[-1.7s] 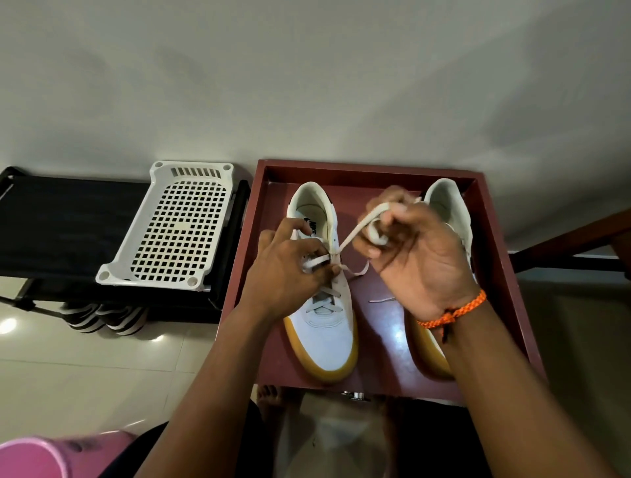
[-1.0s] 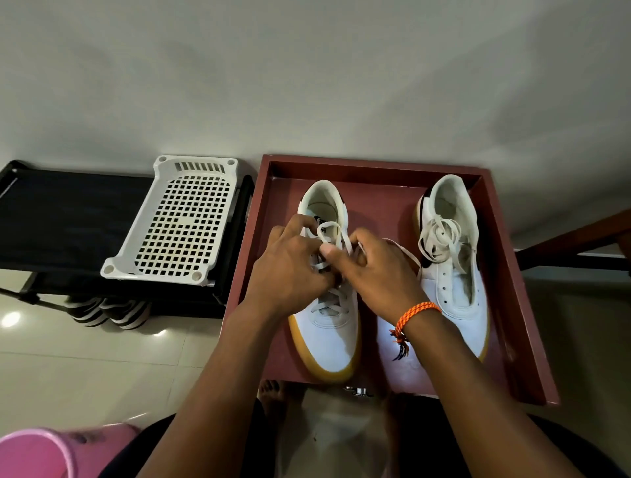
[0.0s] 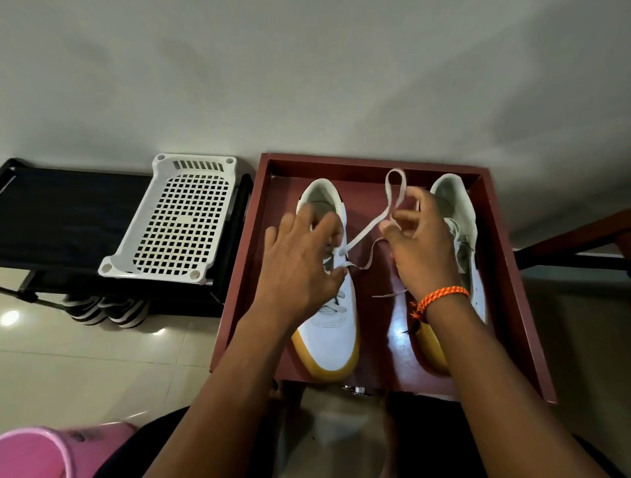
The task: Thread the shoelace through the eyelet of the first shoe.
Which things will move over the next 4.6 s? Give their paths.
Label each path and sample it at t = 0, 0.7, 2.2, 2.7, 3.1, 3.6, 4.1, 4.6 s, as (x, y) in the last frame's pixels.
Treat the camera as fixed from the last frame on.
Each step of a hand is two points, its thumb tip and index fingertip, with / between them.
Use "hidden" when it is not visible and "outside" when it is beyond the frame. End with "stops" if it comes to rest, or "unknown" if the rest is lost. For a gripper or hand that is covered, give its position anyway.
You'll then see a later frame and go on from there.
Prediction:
white shoelace: (351, 246) (348, 243) (331, 261) (330, 256) (322, 251) (322, 251) (317, 259) (318, 262)
left hand: (348, 270)/(333, 242) (349, 238)/(347, 235) (311, 212)/(315, 214) (309, 212)/(318, 218) (321, 221)/(324, 226) (296, 245)/(317, 225) (304, 244)/(316, 233) (301, 247)/(302, 265)
right hand: (388, 220)/(402, 191) (364, 235)/(344, 232) (363, 284)/(356, 296) (348, 279)/(349, 298) (334, 223)/(320, 212) (336, 234)/(333, 231) (323, 255)/(320, 256) (318, 261)/(311, 261)

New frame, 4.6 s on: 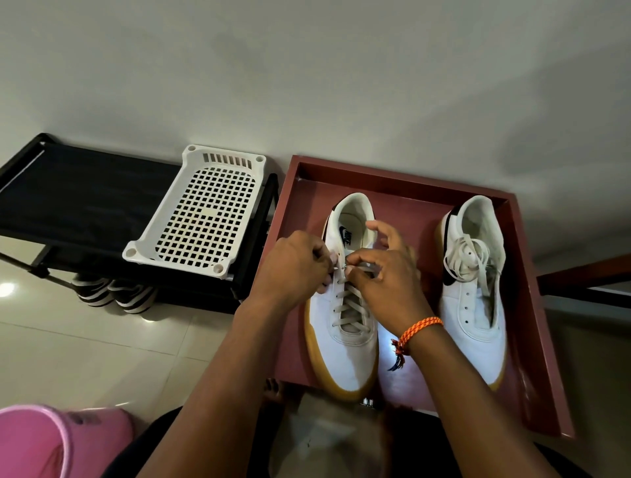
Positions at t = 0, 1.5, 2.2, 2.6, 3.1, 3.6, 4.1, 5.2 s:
white shoelace: (345, 270) (351, 268) (341, 261) (351, 270) (342, 260) (358, 245) (344, 251) (363, 262)
left hand: (329, 252)/(329, 271) (350, 261)/(332, 278) (290, 182)/(292, 193) (345, 259)/(331, 278) (337, 216)/(338, 236) (350, 213)/(346, 268) (288, 187)/(310, 216) (362, 237)/(362, 237)
right hand: (345, 269)/(340, 268) (354, 274)/(353, 272) (353, 276)/(355, 270) (355, 282)/(351, 266) (344, 276)/(346, 249) (406, 215)/(399, 211) (414, 215)/(410, 214) (383, 244)/(379, 241)

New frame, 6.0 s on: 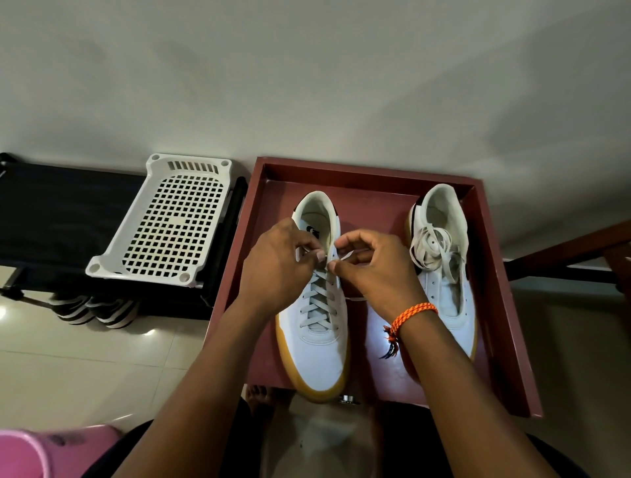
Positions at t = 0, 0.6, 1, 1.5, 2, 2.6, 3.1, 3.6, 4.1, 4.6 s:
white shoelace: (323, 268) (325, 270) (331, 261) (341, 259) (328, 260) (333, 250) (339, 246) (345, 252) (302, 241) (308, 249)
left hand: (322, 247)/(322, 252) (324, 248)/(327, 257) (342, 265)/(326, 255) (340, 267)/(323, 264) (339, 266)/(328, 259) (333, 267)/(321, 258) (333, 268)/(314, 236) (346, 259)/(340, 255) (283, 199)/(293, 201) (304, 216)/(313, 220)
right hand: (331, 264)/(336, 247) (335, 257)/(338, 257) (350, 240)/(347, 246) (397, 196)/(382, 205) (332, 240)/(346, 266) (343, 222)/(345, 238) (368, 214)/(371, 199) (355, 241)/(348, 244) (306, 252)/(298, 257) (311, 238)/(300, 252)

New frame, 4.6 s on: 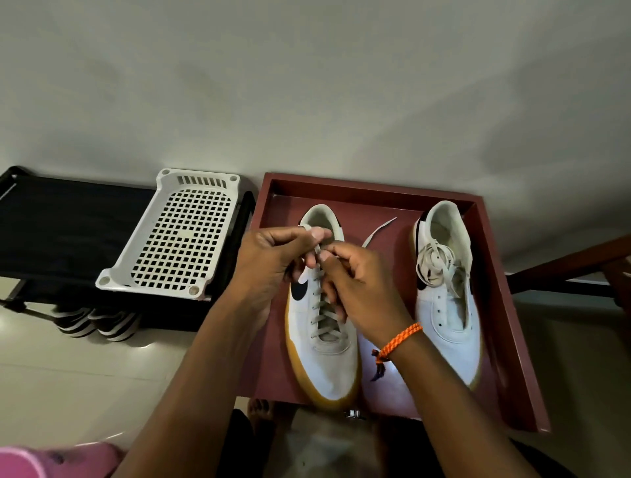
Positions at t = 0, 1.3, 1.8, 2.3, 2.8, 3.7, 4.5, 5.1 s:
white shoelace: (318, 264) (320, 272) (317, 279) (325, 282) (326, 279) (325, 273) (331, 271) (318, 269)
left hand: (315, 232)/(323, 236) (304, 257)/(303, 266) (301, 260)/(303, 271) (306, 257)/(308, 267) (299, 258)/(310, 262) (308, 262)/(313, 270) (323, 263)/(315, 280) (282, 230)/(288, 240)
right hand: (322, 253)/(312, 267) (342, 252)/(339, 253) (329, 266)/(328, 266) (339, 273)/(327, 279) (329, 272)/(317, 271) (332, 272)/(328, 267) (331, 278)/(325, 261) (332, 282)/(340, 244)

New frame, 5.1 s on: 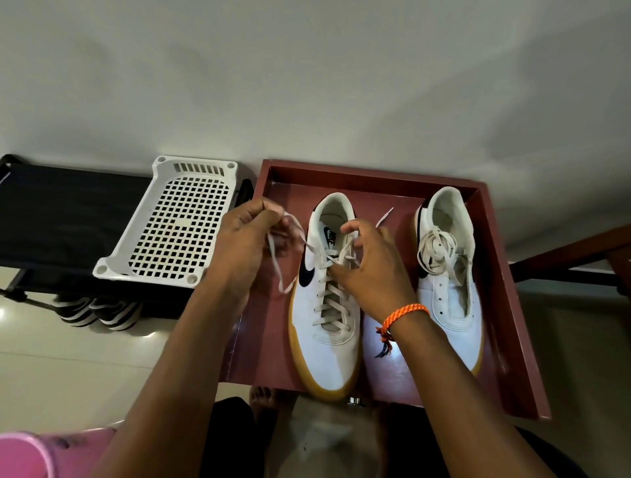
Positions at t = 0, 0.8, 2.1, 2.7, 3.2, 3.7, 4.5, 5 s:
white sneaker with gum sole: (326, 296) (330, 298) (330, 298) (336, 313) (336, 315) (336, 301) (328, 294) (329, 303)
white shoelace: (317, 256) (333, 271) (402, 354) (411, 260) (403, 251) (362, 288) (341, 258) (333, 270)
left hand: (280, 216)/(286, 226) (307, 243)/(314, 271) (405, 141)/(370, 42) (441, 61)/(445, 39) (414, 79)/(419, 57) (354, 275)/(366, 266) (340, 262)/(326, 247) (312, 245)/(320, 274)
right hand: (332, 269)/(340, 231) (352, 251)/(353, 280) (456, 198)/(447, 179) (441, 103)/(508, 96) (462, 85)/(503, 61) (386, 282)/(381, 299) (367, 256)/(365, 261) (352, 257)/(347, 268)

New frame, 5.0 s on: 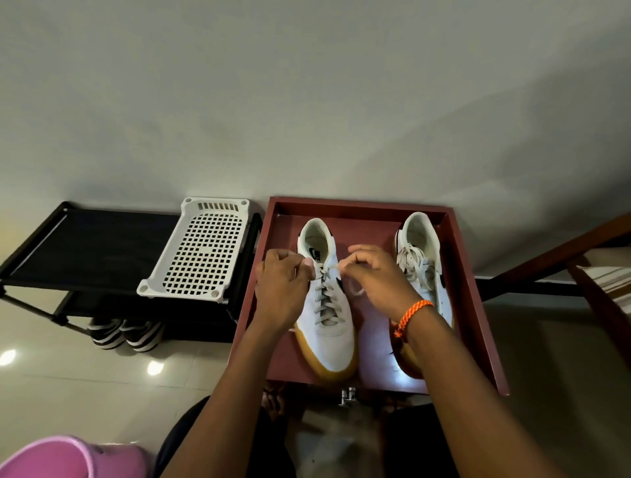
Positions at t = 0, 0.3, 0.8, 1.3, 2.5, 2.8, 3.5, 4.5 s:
white shoelace: (325, 276) (328, 256) (324, 277) (327, 281) (326, 255) (324, 256) (321, 231) (325, 262)
left hand: (309, 258)/(315, 279) (312, 210)/(330, 227) (299, 267)/(313, 258) (312, 270)/(306, 282) (318, 134)/(351, 149) (323, 154)/(309, 134) (303, 130)/(313, 92) (324, 231)/(321, 231)
right hand: (339, 265)/(336, 274) (350, 221)/(343, 236) (358, 233)/(347, 246) (345, 269)/(336, 269) (363, 148)/(344, 162) (355, 170)/(348, 157) (329, 130)/(344, 118) (340, 253)/(327, 241)

